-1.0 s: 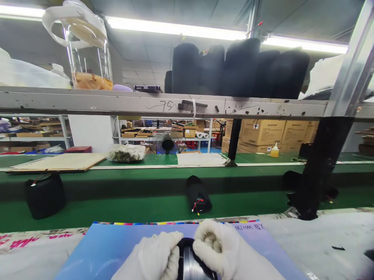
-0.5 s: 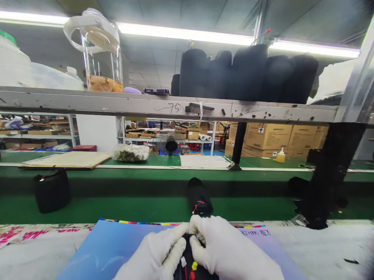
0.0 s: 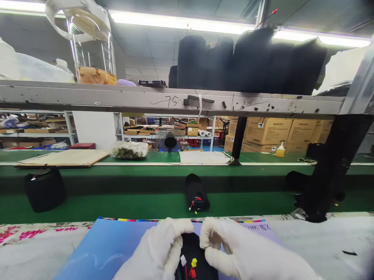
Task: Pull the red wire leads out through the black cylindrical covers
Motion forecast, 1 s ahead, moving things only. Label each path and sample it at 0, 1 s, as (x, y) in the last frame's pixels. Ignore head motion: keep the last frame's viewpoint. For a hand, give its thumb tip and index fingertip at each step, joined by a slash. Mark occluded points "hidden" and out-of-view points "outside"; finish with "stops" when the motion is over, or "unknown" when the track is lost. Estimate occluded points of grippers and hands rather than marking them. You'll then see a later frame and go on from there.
left hand: (181, 239)/(191, 230) (177, 256)/(200, 245)
right hand: (214, 251)/(209, 248) (210, 239)/(200, 227)

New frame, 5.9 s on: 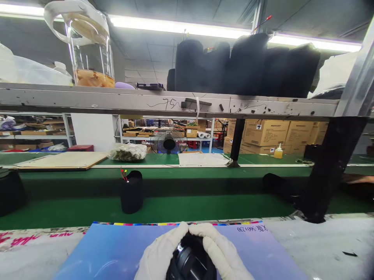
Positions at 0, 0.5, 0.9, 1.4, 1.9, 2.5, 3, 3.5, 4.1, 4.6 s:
black fabric-covered cylinder with wire leads: (191, 260) (193, 261) (191, 263) (191, 263) (188, 251) (185, 244) (185, 247) (187, 250) (187, 254) (188, 245)
right hand: (202, 251)/(190, 230) (208, 257)/(190, 228) (200, 250)/(185, 225) (204, 252)/(183, 229) (205, 235)/(198, 210) (203, 243)/(197, 225) (205, 268)/(202, 254) (200, 266)/(195, 257) (201, 275)/(197, 258) (195, 272)/(192, 268)

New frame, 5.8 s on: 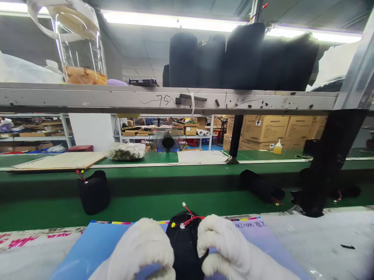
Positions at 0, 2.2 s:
left hand: (178, 264)/(170, 274) (183, 258)/(179, 267)
right hand: (198, 259)/(202, 261) (185, 259)/(188, 254)

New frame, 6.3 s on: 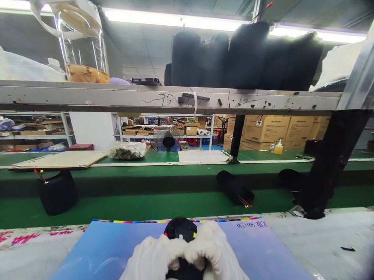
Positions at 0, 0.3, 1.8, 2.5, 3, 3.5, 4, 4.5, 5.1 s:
black fabric-covered cylinder with wire leads: (182, 249) (182, 251) (180, 257) (178, 253) (181, 251) (179, 248) (179, 253) stops
right hand: (186, 251)/(183, 261) (193, 266)/(186, 268) (193, 226)/(201, 234) (183, 223)/(196, 236) (215, 255)/(205, 251) (164, 255)/(176, 262) (207, 263)/(209, 254) (188, 279)/(191, 261) (176, 272)/(186, 262)

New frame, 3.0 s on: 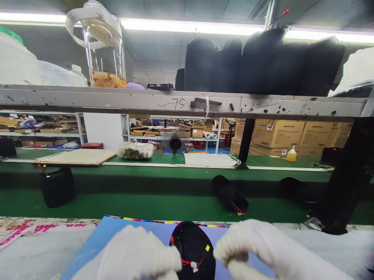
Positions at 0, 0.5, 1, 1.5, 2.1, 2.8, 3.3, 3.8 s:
black fabric-covered cylinder with wire leads: (192, 252) (187, 249) (189, 254) (189, 253) (187, 255) stops
left hand: (167, 252)/(166, 253) (183, 269)/(177, 270) (181, 268)/outside (173, 279)/outside (173, 245)/outside (175, 256)/outside (164, 266)/(148, 267) outside
right hand: (226, 259)/(215, 254) (173, 255)/(184, 264) (218, 266)/(220, 257) (197, 279)/(200, 263) (184, 272)/(195, 265) (182, 274)/(188, 261) (181, 264)/(191, 251) (197, 255)/(195, 255)

